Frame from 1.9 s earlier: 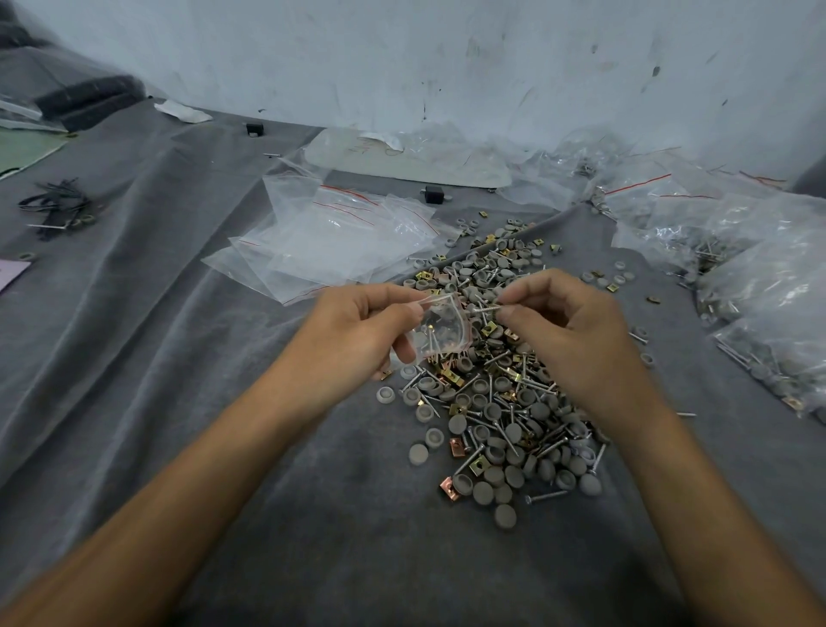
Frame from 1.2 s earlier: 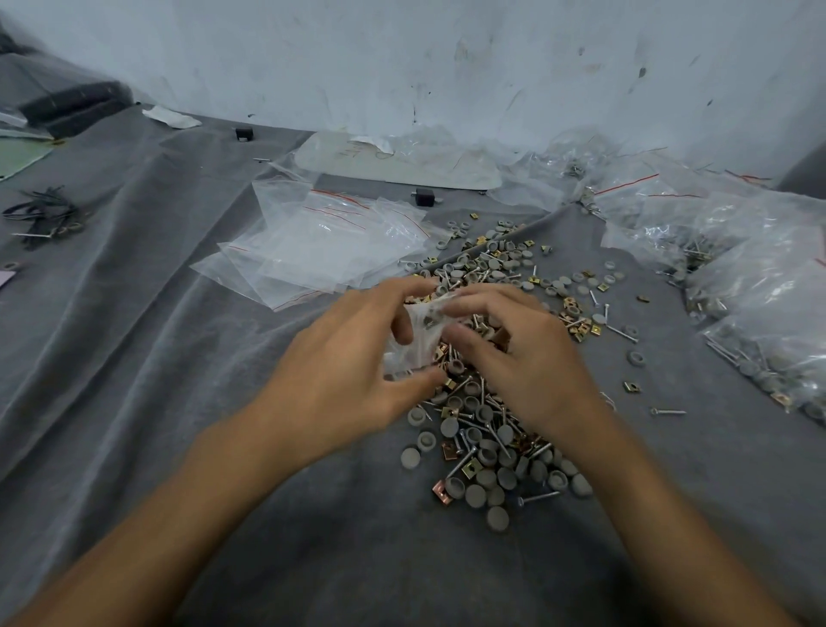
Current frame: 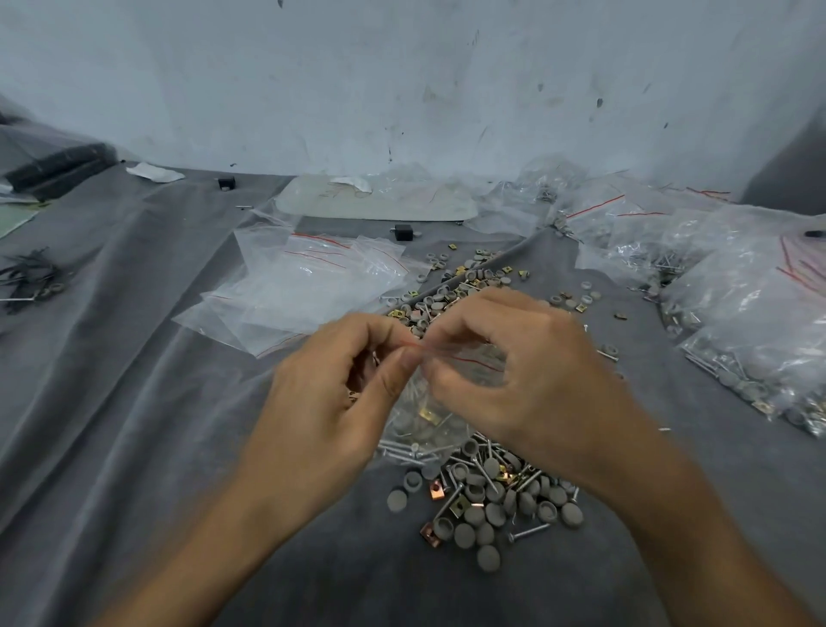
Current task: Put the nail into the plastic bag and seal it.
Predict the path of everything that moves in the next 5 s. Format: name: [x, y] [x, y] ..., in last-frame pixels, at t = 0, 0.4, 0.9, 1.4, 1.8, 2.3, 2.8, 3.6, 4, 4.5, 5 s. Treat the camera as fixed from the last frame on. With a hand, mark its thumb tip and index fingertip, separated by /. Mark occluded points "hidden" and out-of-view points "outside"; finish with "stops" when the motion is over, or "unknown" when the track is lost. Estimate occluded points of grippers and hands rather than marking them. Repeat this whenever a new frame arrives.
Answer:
clear zip bag with red seal: [432, 407] [432, 413] [431, 415] [426, 390] [431, 386] [504, 350] hidden hidden hidden hidden hidden
clear zip bag: hidden hidden hidden hidden hidden hidden hidden [305, 313] [370, 360] [373, 366] [382, 375]
left hand: [416, 352]/[414, 358] [420, 353]/[421, 352] [422, 356]/[424, 352] [395, 338]/[394, 341] [386, 339]/[388, 336] [328, 309]/[337, 304] [300, 344]/[300, 310] [341, 330]/[329, 347] [321, 318]/[312, 332] [313, 324]/[310, 344] [309, 319]/[325, 329]
right hand: [421, 366]/[425, 353] [422, 361]/[430, 359] [425, 362]/[444, 362] [482, 341]/[488, 344] [500, 337]/[508, 342] [565, 287]/[570, 304] outside [441, 365]/[436, 334] [447, 364]/[424, 352] [441, 376]/[421, 365] [434, 393]/[409, 365]

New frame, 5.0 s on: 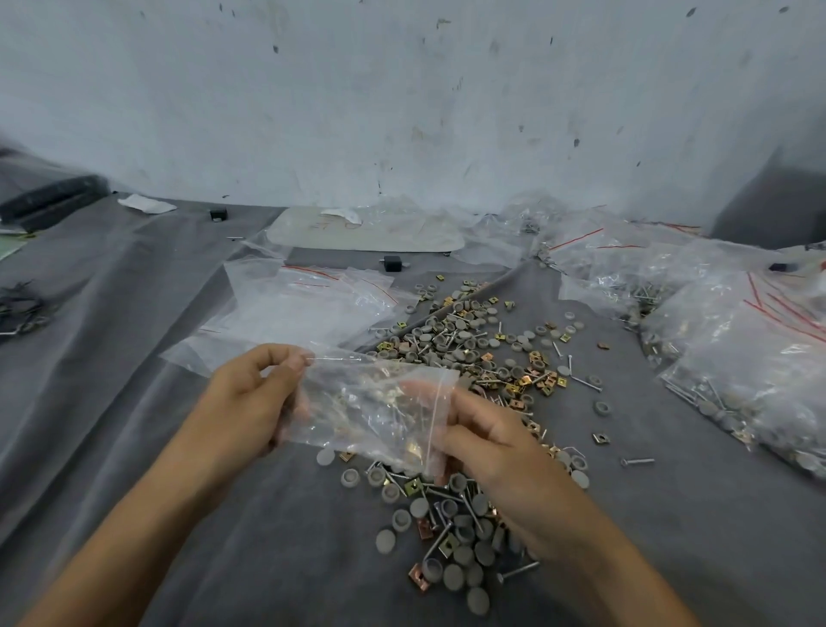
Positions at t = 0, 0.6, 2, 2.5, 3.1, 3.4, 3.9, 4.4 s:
clear zip bag: [370, 411] [376, 428] [367, 459] [371, 460] [382, 452] [378, 448] [371, 442] [371, 436]
grey plastic cap: hidden hidden hidden hidden [443, 400] [423, 417] [390, 437] hidden
left hand: [298, 355]/[314, 364] [414, 496]/[398, 369] [410, 534]/[408, 422] [411, 532]/[407, 415] [428, 518]/[417, 413] [432, 510]/[411, 412] [421, 497]/[403, 413] [416, 500]/[399, 379]
right hand: [421, 430]/[397, 402] [376, 470]/[390, 396] [428, 405]/[421, 363] [438, 421]/[430, 409] [430, 415]/[421, 398] [393, 446]/[390, 422] [408, 440]/[376, 420] [469, 401]/[461, 384]

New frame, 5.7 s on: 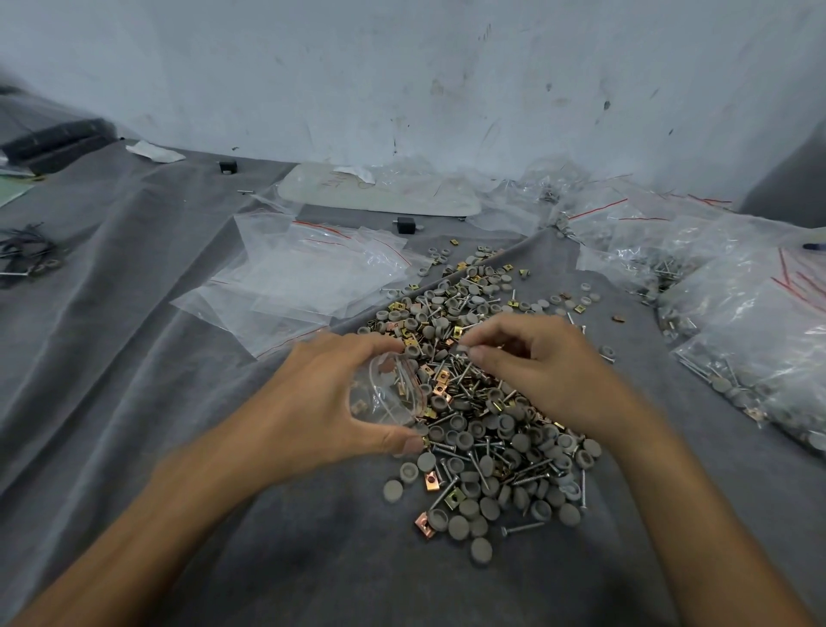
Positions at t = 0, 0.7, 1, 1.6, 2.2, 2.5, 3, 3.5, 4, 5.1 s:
grey plastic cap: hidden hidden hidden hidden [455, 356] [418, 361] hidden hidden hidden hidden
right hand: [470, 352]/[460, 347] [419, 380]/[407, 357] [426, 374]/[410, 339] [432, 396]/[432, 387] [453, 365]/[458, 357] [421, 375]/[424, 359] [434, 389]/[442, 362] [428, 386]/[437, 365] [435, 377]/[438, 357] [416, 381]/[403, 363]

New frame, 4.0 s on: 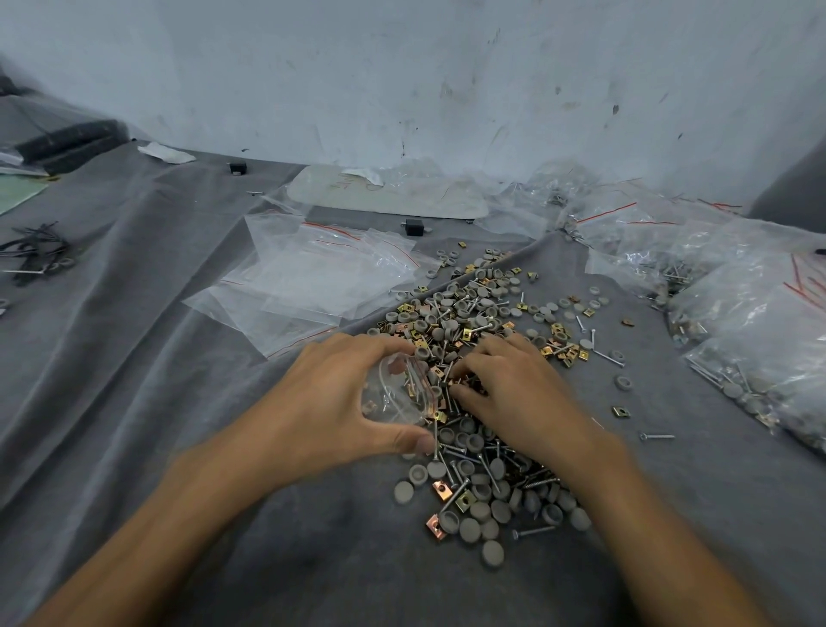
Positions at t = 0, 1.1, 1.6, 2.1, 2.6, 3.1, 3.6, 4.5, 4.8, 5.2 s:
clear zip bag: [396, 389] [394, 391] [395, 389] [395, 389] [395, 389] [394, 388] [395, 389] [390, 392] [391, 383] [384, 373]
brass metal clip: hidden hidden hidden hidden [422, 421] [460, 345] [454, 349] [413, 384] hidden hidden
left hand: [444, 452]/[428, 342] [445, 452]/[431, 347] [443, 452]/[428, 343] [441, 449]/[427, 344] [440, 447]/[426, 342] [440, 453]/[427, 343] [441, 448]/[427, 341] [444, 448]/[429, 344] [436, 438]/[422, 341] [430, 405]/[413, 316]
right hand: [445, 379]/[448, 359] [428, 383]/[415, 364] [439, 360]/[430, 348] [419, 400]/[444, 402] [414, 424]/[445, 419] [472, 349]/[457, 337] [464, 365]/[452, 331] [420, 392]/[415, 355] [457, 352]/[450, 337] [418, 415]/[406, 403]

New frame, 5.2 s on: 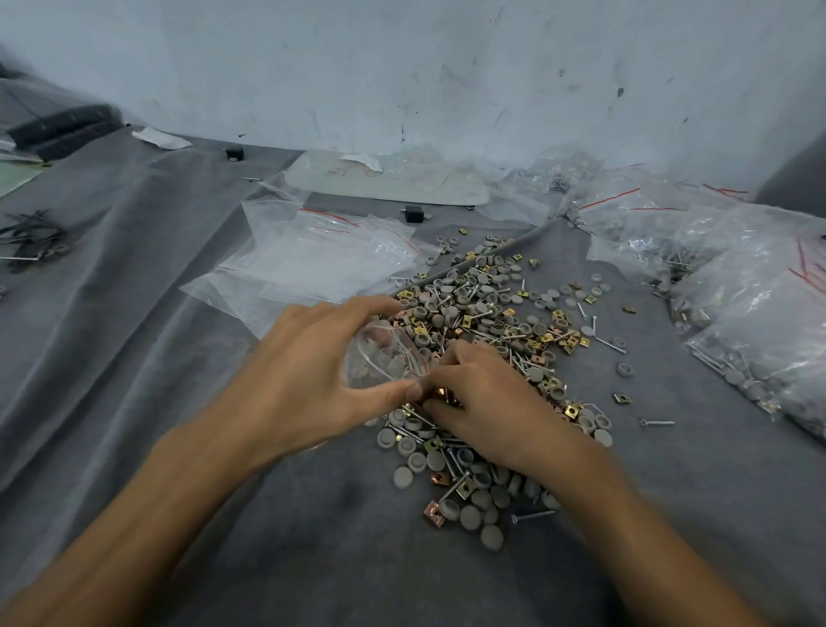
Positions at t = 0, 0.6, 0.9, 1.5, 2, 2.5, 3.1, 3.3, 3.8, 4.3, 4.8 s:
clear zip bag: [382, 358] [385, 365] [387, 366] [390, 368] [380, 361] [307, 353] [358, 358] [380, 357] [395, 369] stops
left hand: [429, 390]/[411, 301] [428, 398]/[416, 305] [428, 399]/[418, 306] [429, 406]/[422, 310] [422, 396]/[410, 302] [325, 310]/[304, 246] [411, 381]/[394, 294] [421, 398]/[406, 300] [442, 417]/[424, 311] [432, 408]/[417, 308] [428, 407]/[415, 307]
right hand: [417, 401]/[406, 389] [440, 377]/[433, 374] [469, 344]/[457, 338] [423, 380]/[428, 377] [447, 330]/[436, 314] [466, 368]/[463, 356] [474, 358]/[479, 363] [486, 331]/[497, 348] [423, 351]/[420, 361] [440, 439]/[448, 418] [449, 390]/[461, 393]

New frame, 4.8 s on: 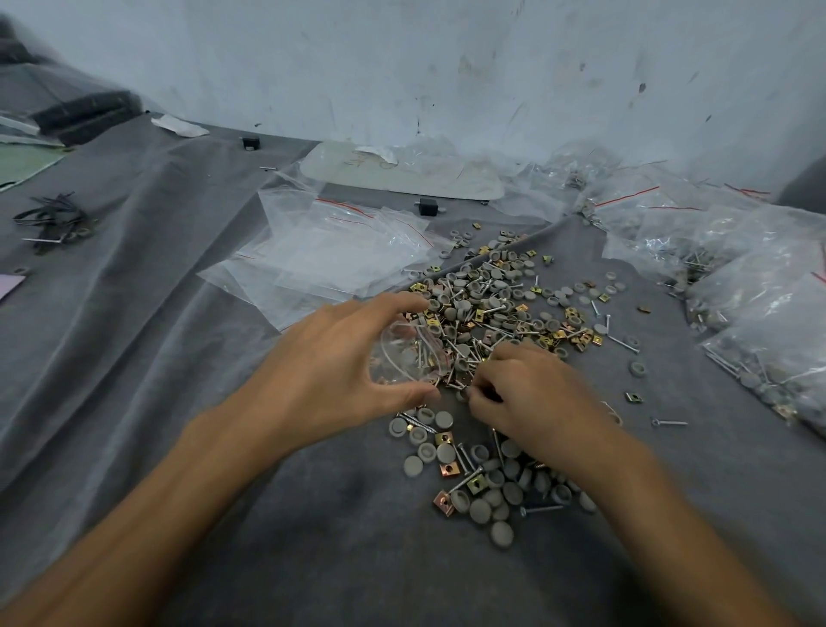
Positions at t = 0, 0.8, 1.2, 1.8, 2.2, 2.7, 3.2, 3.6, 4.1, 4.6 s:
silver nail: hidden [476, 326] [456, 348] hidden hidden hidden hidden hidden hidden hidden
right hand: [461, 382]/[472, 387] [485, 336]/[480, 343] [464, 345]/[459, 328] [446, 419]/[454, 387] [447, 423]/[453, 395] [450, 407]/[459, 390] [479, 344]/[479, 341] [472, 337]/[462, 323] [431, 412]/[436, 415] [438, 399]/[445, 392]

